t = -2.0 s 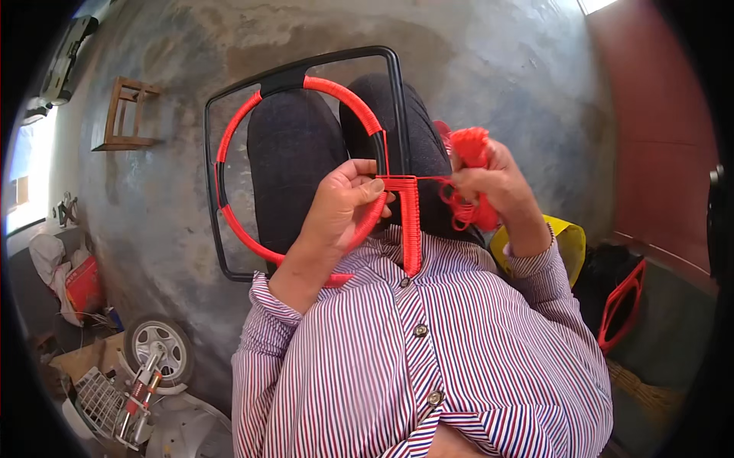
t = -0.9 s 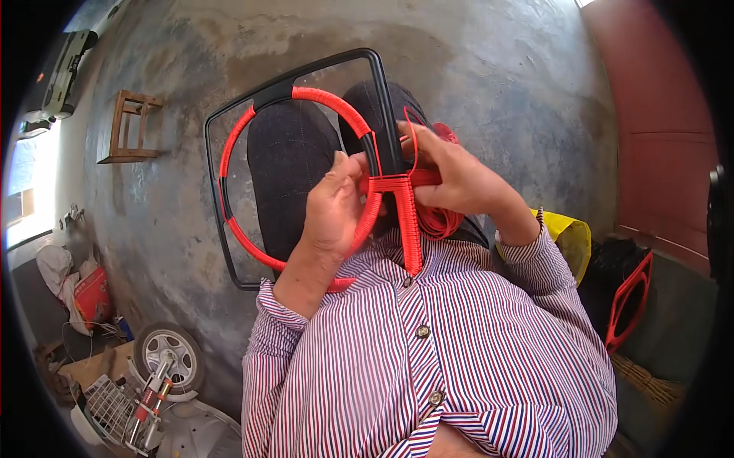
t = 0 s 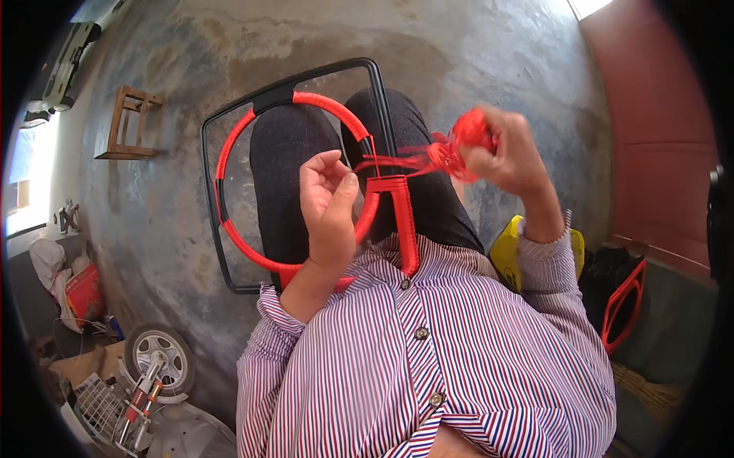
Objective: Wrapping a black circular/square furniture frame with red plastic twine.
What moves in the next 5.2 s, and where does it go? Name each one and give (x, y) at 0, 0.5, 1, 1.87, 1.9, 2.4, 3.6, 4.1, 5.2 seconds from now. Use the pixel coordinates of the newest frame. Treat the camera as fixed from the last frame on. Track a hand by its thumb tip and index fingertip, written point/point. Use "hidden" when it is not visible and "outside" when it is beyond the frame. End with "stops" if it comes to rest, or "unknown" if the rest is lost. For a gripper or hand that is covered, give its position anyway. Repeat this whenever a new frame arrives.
bundle of red plastic twine: (468, 147) (574, 153) (443, 178) (429, 188) (428, 187) (424, 194) (425, 193) (427, 194) (457, 201)
left hand: (350, 176)/(338, 154) (351, 164)/(362, 148) (358, 181)/(371, 162) (362, 193)/(382, 180) (361, 195)/(383, 181) (365, 200)/(386, 184) (366, 197)/(383, 189) (366, 192)/(378, 187) (363, 193)/(373, 191)
right hand: (470, 149)/(471, 143) (599, 132)/(593, 135) (418, 169)/(418, 162) (409, 188)/(409, 188) (408, 187)/(408, 188) (401, 190)/(398, 191) (403, 188)/(401, 188) (405, 191)/(401, 186) (436, 191)/(446, 199)

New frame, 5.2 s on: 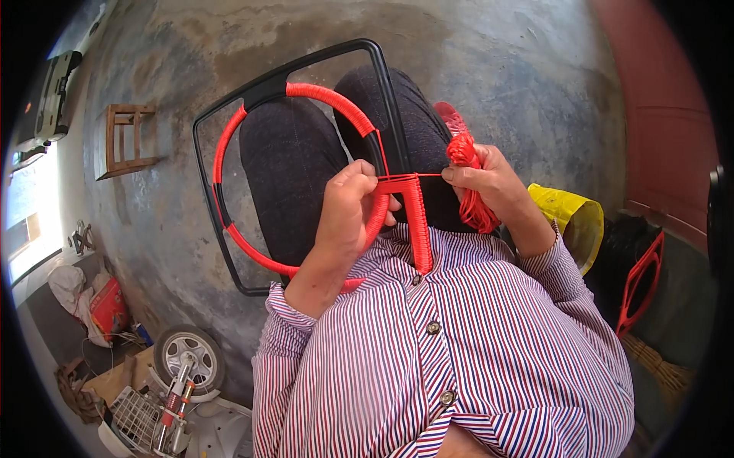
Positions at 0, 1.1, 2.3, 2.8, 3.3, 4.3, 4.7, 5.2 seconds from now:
bundle of red plastic twine: (470, 181) (571, 152) (346, 125) (586, 190) (454, 174) (448, 178) (444, 176) (458, 171)
left hand: (369, 182)/(379, 178) (376, 171)/(388, 176) (381, 179)/(386, 150) (374, 173)/(382, 155) (380, 179)/(383, 168) (370, 181)/(384, 167) (372, 178)/(383, 157) (374, 177)/(380, 165)
right hand: (448, 172)/(458, 180) (590, 131)/(587, 137) (413, 172)/(409, 147) (627, 168)/(606, 152) (427, 177)/(421, 157) (421, 168)/(417, 167) (420, 173)/(418, 174) (432, 161)/(431, 156)

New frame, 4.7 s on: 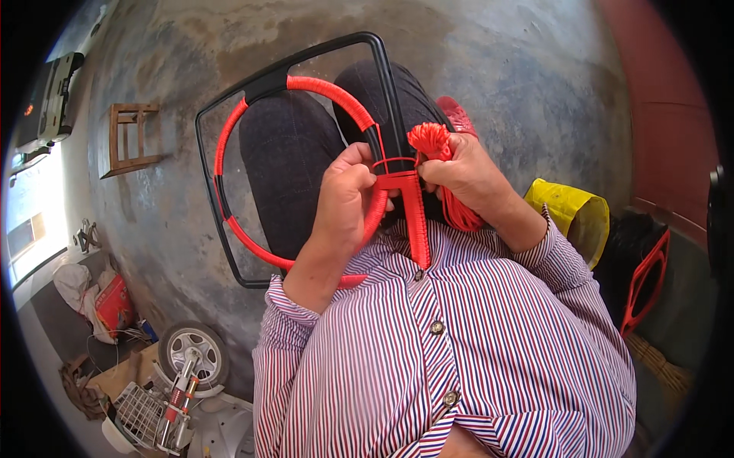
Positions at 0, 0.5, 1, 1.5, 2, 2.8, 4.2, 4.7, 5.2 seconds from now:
bundle of red plastic twine: (444, 172) (458, 166) (468, 164) (615, 140) (601, 123) (572, 124) (482, 136) stops
left hand: (371, 174)/(383, 153) (373, 173)/(379, 161) (378, 174)/(373, 169) (357, 151)/(382, 154) (363, 155)/(386, 159) (363, 166)/(354, 164) (436, 137)/(441, 133) (442, 116)/(436, 113) (402, 104)/(396, 94)
right hand: (420, 169)/(418, 170) (431, 156)/(431, 151) (445, 166)/(437, 153) (641, 104)/(635, 107) (627, 102)/(621, 110) (616, 82)/(607, 90) (470, 113)/(477, 104) (464, 116)/(478, 108) (481, 100)/(489, 96)

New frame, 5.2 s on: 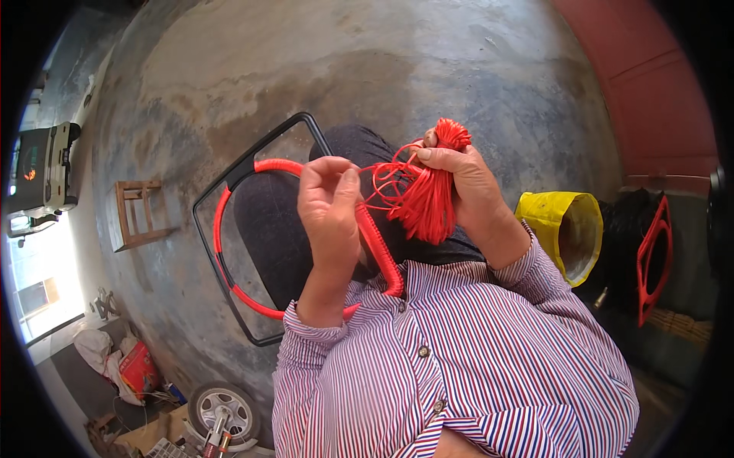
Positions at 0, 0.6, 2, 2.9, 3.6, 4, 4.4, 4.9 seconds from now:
bundle of red plastic twine: (434, 185) (433, 188) (430, 188) (424, 197) (425, 194) (426, 191) (429, 200) (432, 192)
left hand: (354, 172)/(347, 165) (378, 190)/(377, 180) (384, 204)/(383, 196) (380, 192)/(383, 191) (380, 179)/(378, 176) (375, 190)/(380, 195) (349, 173)/(366, 186) (395, 181)/(395, 177)
right hand: (423, 149)/(432, 142) (415, 171)/(417, 161) (409, 180)/(413, 174) (399, 204)/(404, 188) (409, 180)/(410, 173) (409, 179)/(410, 172) (411, 184)/(410, 182) (420, 163)/(414, 161)

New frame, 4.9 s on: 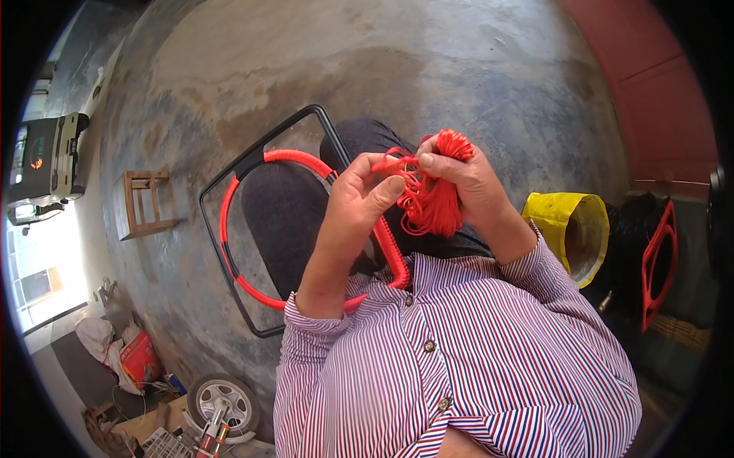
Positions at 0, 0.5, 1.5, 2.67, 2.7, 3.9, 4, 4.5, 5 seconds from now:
bundle of red plastic twine: (439, 185) (432, 188) (448, 176) (433, 181) (433, 181) (424, 159) (421, 152) (428, 157) (501, 128)
left hand: (402, 173)/(403, 169) (386, 166)/(383, 166) (365, 184)/(368, 154) (402, 183)/(407, 174) (403, 184)/(407, 175) (400, 167)/(403, 153) (392, 168)/(388, 148) (383, 170)/(388, 162) (321, 171)/(314, 152)
right hand: (427, 156)/(422, 154) (427, 180)/(417, 163) (454, 165)/(431, 136) (427, 181)/(424, 152) (427, 180)/(425, 152) (443, 134)/(427, 120) (440, 137)/(426, 119) (445, 135)/(432, 122) (531, 91)/(504, 90)

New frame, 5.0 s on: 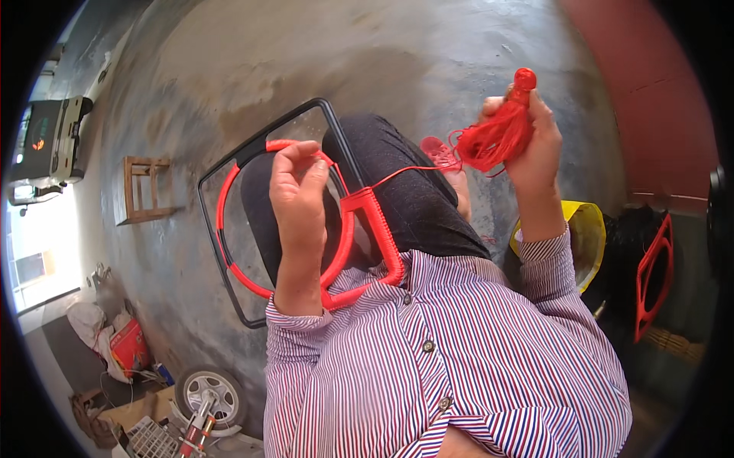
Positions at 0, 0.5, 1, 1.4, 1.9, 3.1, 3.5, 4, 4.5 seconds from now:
black square frame with red-wrapped ring: (292, 218) (289, 221) (284, 222) (289, 220) (281, 231) (290, 220) (292, 218) (285, 224) (290, 223)
bundle of red plastic twine: (501, 128) (406, 194) (396, 207) (396, 221) (439, 189) (494, 119) (489, 136) (591, 129) (572, 130)
left hand: (321, 162)/(316, 143) (341, 212)/(348, 200) (342, 223)/(352, 215) (347, 225)/(355, 223) (335, 225)/(345, 219) (329, 219)/(341, 213) (336, 223)/(323, 197) (342, 211)/(351, 219) (337, 214)/(350, 216)
right hand: (532, 93)/(505, 92) (387, 190)/(381, 176) (389, 205)/(384, 200) (382, 222)/(392, 222) (435, 174)/(420, 175) (536, 93)/(510, 84) (534, 102)/(495, 92) (617, 113)/(606, 106) (595, 116)/(587, 111)

